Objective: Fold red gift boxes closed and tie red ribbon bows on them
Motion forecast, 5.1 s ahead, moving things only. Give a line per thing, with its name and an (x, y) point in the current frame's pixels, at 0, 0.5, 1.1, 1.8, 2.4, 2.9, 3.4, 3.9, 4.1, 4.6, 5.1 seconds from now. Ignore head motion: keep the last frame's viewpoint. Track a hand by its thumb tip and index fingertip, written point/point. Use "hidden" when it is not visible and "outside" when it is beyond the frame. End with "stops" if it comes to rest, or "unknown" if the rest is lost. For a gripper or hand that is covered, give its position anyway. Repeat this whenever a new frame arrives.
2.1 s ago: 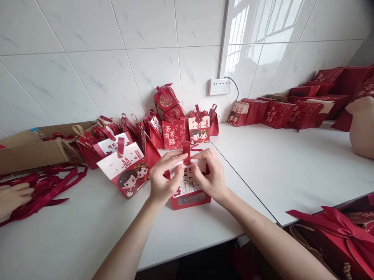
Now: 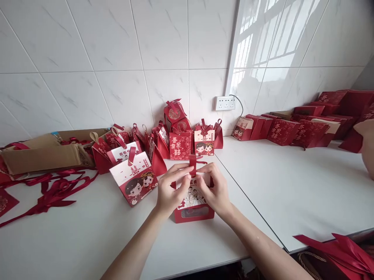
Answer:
red gift box with window, white flap and ribbon loop: (193, 199) (193, 199) (193, 200) (193, 199) (195, 198) (194, 197) (193, 199) (211, 169) (212, 168) (200, 162) (193, 156)
left hand: (189, 175)/(196, 168) (189, 174)/(196, 167) (189, 175)/(196, 167) (189, 175)/(196, 168) (190, 174)/(196, 168) (189, 174)/(195, 168) (191, 174)/(196, 168) (189, 177)/(176, 152) (203, 183)/(193, 163) (197, 178)/(179, 158) (180, 164)/(181, 160)
right hand: (198, 175)/(197, 176) (198, 175)/(198, 177) (198, 175)/(199, 177) (198, 174)/(200, 177) (198, 175)/(199, 176) (199, 177)/(203, 169) (197, 174)/(206, 177) (235, 154)/(235, 162) (240, 152)/(237, 156) (225, 153)/(212, 153) (207, 159)/(204, 154)

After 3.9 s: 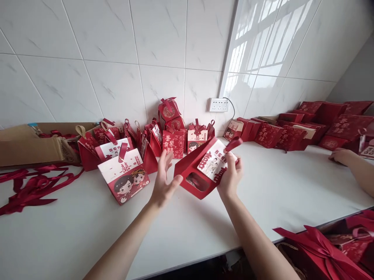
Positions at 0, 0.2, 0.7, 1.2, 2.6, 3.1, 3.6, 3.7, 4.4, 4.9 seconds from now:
red gift box with window, white flap and ribbon loop: (203, 167) (203, 166) (193, 160) (186, 155) (195, 158) (209, 174) (187, 158) (188, 158) (194, 159) (198, 178)
left hand: (182, 175)/(170, 150) (194, 181)/(186, 162) (189, 176)/(173, 156) (172, 162)/(173, 159) (178, 170)/(174, 165) (184, 189)/(183, 170) (173, 171)/(167, 163) (176, 170)/(168, 164) (186, 175)/(179, 167) (187, 171)/(177, 153)
right hand: (226, 154)/(226, 161) (231, 152)/(228, 156) (217, 153)/(204, 152) (199, 158)/(197, 153) (215, 166)/(215, 159) unknown

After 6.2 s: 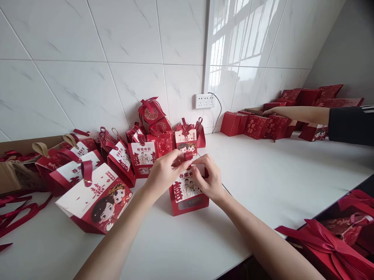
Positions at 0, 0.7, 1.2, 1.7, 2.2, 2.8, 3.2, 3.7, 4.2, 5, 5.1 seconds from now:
red gift box with window, white flap and ribbon loop: (188, 191) (189, 191) (225, 183) (230, 183) (232, 181) (230, 180) (229, 179) (229, 181) (228, 182) (194, 202) (171, 203)
left hand: (190, 161)/(187, 160) (192, 157)/(187, 162) (226, 151)/(220, 152) (226, 158)/(234, 157) (226, 159)/(234, 156) (226, 159)/(234, 152) (226, 161)/(222, 147) (225, 161)/(222, 150) (225, 162)/(222, 151) (189, 177)/(182, 164) (171, 180)/(162, 167)
right hand: (195, 166)/(193, 168) (197, 166)/(195, 167) (232, 160)/(229, 160) (234, 160)/(231, 160) (235, 161)/(234, 161) (236, 162)/(234, 161) (234, 161)/(234, 162) (236, 163)/(235, 162) (233, 161)/(234, 163) (197, 175)/(198, 175) (180, 176)/(181, 177)

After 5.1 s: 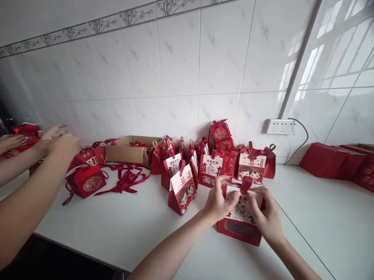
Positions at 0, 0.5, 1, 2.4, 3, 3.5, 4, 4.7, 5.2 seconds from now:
red gift box with window, white flap and ribbon loop: (240, 215) (227, 202) (224, 200) (245, 188) (237, 188) (234, 190) (224, 194) (222, 195) (205, 200)
left hand: (243, 195)/(235, 181) (218, 199)/(217, 185) (217, 199)/(218, 185) (238, 209)/(224, 180) (222, 209)/(220, 201) (204, 200)/(198, 194) unknown
right hand: (253, 196)/(253, 198) (231, 196)/(234, 184) (231, 200)/(229, 186) (251, 200)/(244, 197) (245, 194)/(246, 184) (240, 197)/(243, 187) (235, 203)/(236, 191) (234, 204)/(235, 192) (215, 211)/(216, 196)

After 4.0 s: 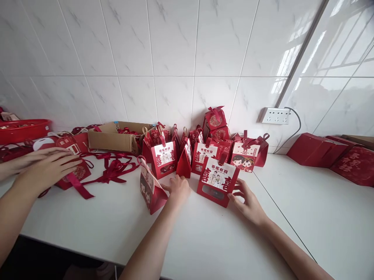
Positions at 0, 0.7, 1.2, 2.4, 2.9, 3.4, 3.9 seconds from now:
red gift box with window, white flap and ribbon loop: (217, 182) (216, 183) (198, 189) (156, 177) (155, 180) (216, 192) (237, 200)
right hand: (228, 191)/(229, 179) (227, 192)/(228, 180) (208, 200)/(210, 184) (168, 187)/(169, 171) (171, 191)/(171, 176) (227, 199)/(224, 183) (246, 186)/(246, 183)

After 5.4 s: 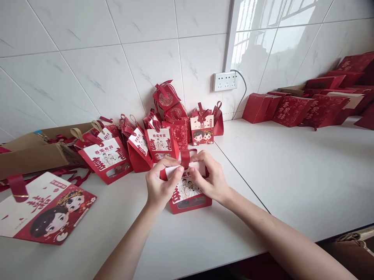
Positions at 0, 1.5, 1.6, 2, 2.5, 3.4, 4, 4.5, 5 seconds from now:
red gift box with window, white flap and ribbon loop: (188, 187) (184, 189) (187, 186) (197, 189) (201, 199) (201, 200) (202, 188) (201, 187) (206, 183)
right hand: (191, 167)/(191, 167) (184, 166)/(190, 166) (186, 167)/(188, 162) (204, 195)/(205, 176) (207, 208)/(209, 188) (206, 208)/(209, 189) (212, 199)/(215, 179) (212, 198)/(215, 181) (222, 209)/(223, 183)

